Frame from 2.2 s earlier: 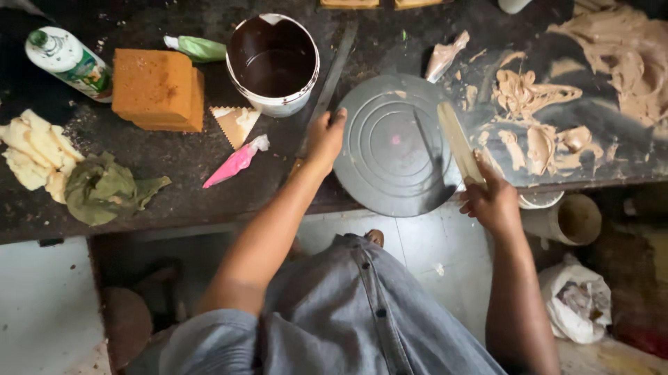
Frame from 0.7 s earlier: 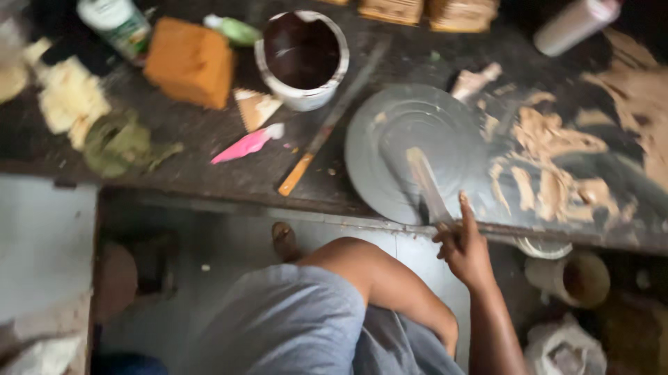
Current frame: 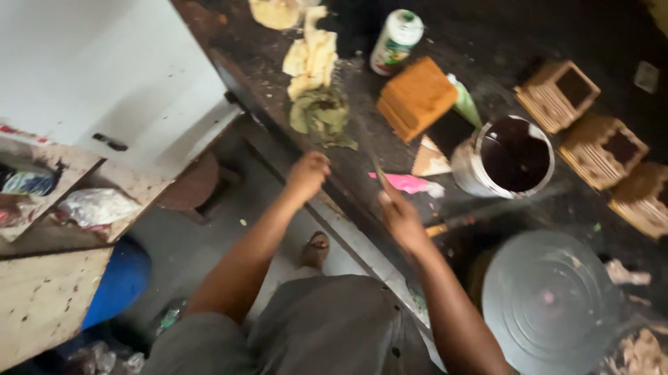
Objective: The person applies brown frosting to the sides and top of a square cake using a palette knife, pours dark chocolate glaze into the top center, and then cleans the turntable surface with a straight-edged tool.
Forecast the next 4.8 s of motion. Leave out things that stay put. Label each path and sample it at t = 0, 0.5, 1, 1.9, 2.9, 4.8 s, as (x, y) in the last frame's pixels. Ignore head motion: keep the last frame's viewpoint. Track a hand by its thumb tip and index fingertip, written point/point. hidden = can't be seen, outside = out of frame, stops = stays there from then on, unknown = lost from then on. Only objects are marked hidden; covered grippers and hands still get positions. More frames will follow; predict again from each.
palette knife: (377, 169) (327, 115) (363, 172) (560, 326) (527, 268) outside
round grey turntable: (551, 302) (551, 302) (551, 302) (544, 292) (583, 309) (583, 309)
olive green cloth: (320, 116) (313, 103) (316, 99) (355, 115) stops
left hand: (332, 170)/(332, 170) (327, 141)/(326, 121) (328, 116)/(330, 109) (488, 275)/(457, 243) (434, 129)/(408, 99) outside
right hand: (384, 204)/(383, 184) (339, 151)/(341, 145) (374, 196)/(378, 187) (520, 354)/(523, 351) (481, 293)/(491, 291) outside

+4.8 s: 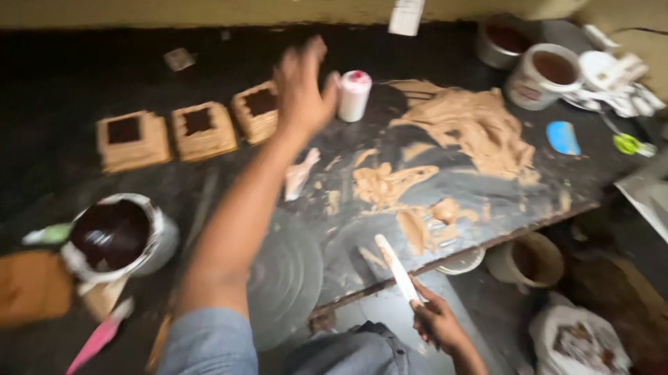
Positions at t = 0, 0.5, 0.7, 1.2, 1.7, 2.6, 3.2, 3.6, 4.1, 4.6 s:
palette knife: (399, 273) (391, 260) (386, 252) (406, 234) (336, 288) (258, 299) (284, 279) (257, 297) (261, 294) (287, 262)
round grey turntable: (273, 276) (273, 276) (273, 276) (273, 276) (273, 276) (252, 285) (246, 282) (249, 278) (257, 277) (261, 280)
square gold cake board: hidden hidden hidden (319, 133) (227, 292) (257, 275) (258, 269) (257, 266) (263, 268) (268, 274)
right hand: (412, 302)/(409, 277) (403, 289)/(403, 266) (399, 282)/(399, 257) (412, 273)/(410, 250) (367, 307)/(348, 294) (289, 323)/(285, 314) (305, 317)/(304, 296) (289, 326)/(281, 307) (295, 320)/(286, 307) (308, 304)/(306, 282)

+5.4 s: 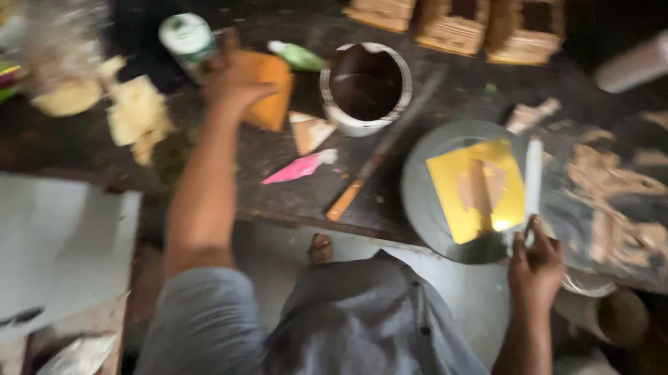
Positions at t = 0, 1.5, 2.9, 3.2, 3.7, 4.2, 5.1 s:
palette knife: (532, 183) (586, 246) (555, 182) (557, 191) (562, 183) (562, 197) (634, 261)
square sponge cake: (257, 85) (484, 191) stops
left hand: (275, 92)/(223, 26) (477, 162)/(447, 120) (452, 229)/(446, 207) (476, 269)/(474, 231) outside outside (452, 175)/(447, 163)
right hand: (517, 236)/(534, 219) (577, 294)/(638, 278) (544, 227)/(581, 209) (544, 235)/(576, 220) (542, 226)/(577, 213) (553, 233)/(564, 210) (610, 282)/(624, 272)

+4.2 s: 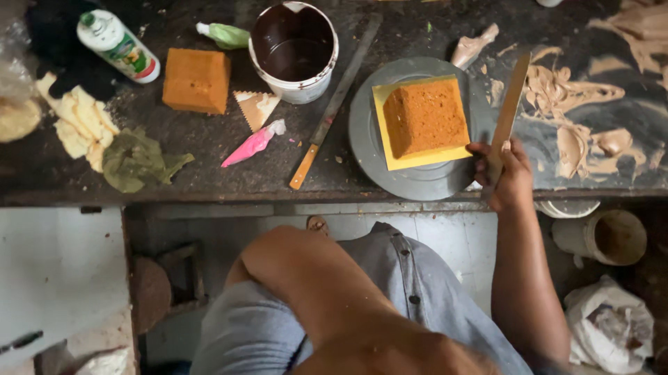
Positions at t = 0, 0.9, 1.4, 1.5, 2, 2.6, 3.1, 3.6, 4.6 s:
palette knife: (507, 112) (596, 166) (560, 173) (560, 174) (630, 169) (521, 186) (582, 156) (517, 160) (523, 183)
left hand: outside (394, 112)/(388, 101) (388, 119)/(392, 113) (383, 125)/(388, 117) (384, 133)/(389, 127) (382, 126)/(383, 125) (382, 131)/(383, 132) (384, 130)/(384, 129) (553, 214)/(554, 190)
right hand: (505, 148)/(514, 126) (577, 192)/(589, 179) (574, 210)/(572, 188) (585, 207)/(583, 191) (622, 199)/(636, 184) (539, 208)/(531, 189) (600, 199)/(596, 164) (524, 187)/(530, 165) (533, 207)/(533, 199)

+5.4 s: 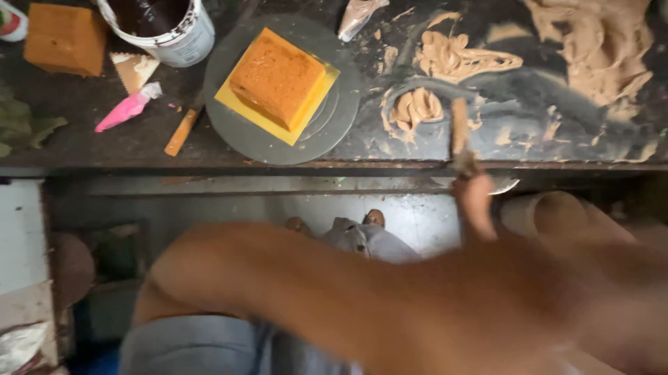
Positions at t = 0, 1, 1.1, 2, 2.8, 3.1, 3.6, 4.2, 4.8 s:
palette knife: (460, 139) (445, 142) (463, 141) (449, 134) (449, 142) (414, 150) (433, 143) (418, 144) (423, 171)
left hand: (510, 334)/(574, 293) (263, 97)/(229, 83) (262, 96)/(229, 83) (262, 97)/(234, 84) (263, 96)/(236, 83) (261, 96)/(235, 84) (260, 96)/(235, 83) (262, 98)/(238, 86) (251, 102)/(229, 91)
right hand: (459, 179)/(468, 155) (473, 180)/(470, 168) (484, 185)/(479, 166) (458, 173)/(459, 151) (456, 177)/(464, 159) (426, 178)/(428, 160) (456, 174)/(452, 163) (423, 167)/(432, 145) (442, 193)/(431, 181)

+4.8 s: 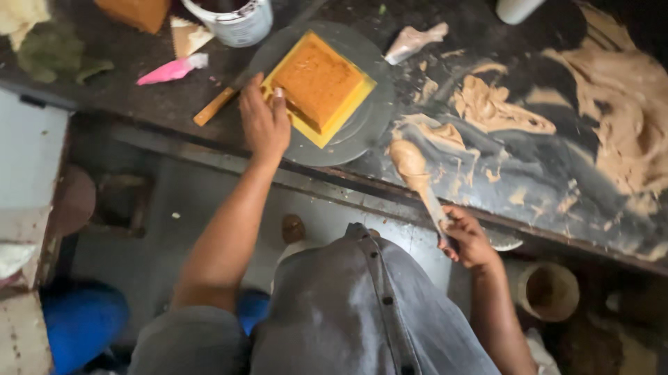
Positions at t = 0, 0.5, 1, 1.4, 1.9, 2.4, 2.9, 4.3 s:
palette knife: (428, 198) (329, 88) (340, 74) (330, 99) (354, 51) (349, 93) (390, 65) (342, 111)
round grey turntable: (320, 94) (309, 90) (308, 90) (311, 92) (299, 93) (319, 100) (330, 104) (319, 105)
left hand: (279, 91)/(260, 75) (256, 95)/(238, 76) (260, 88)/(244, 66) (261, 89)/(245, 68) (259, 103)/(236, 83) (243, 108)/(236, 102) (248, 112)/(264, 115) (232, 124)/(255, 124)
right hand: (441, 224)/(432, 210) (377, 120)/(364, 99) (374, 123)/(360, 93) (356, 143)/(353, 124) (383, 95)/(378, 72) (376, 134)/(377, 111) (410, 106)/(411, 100) (368, 152)/(367, 132)

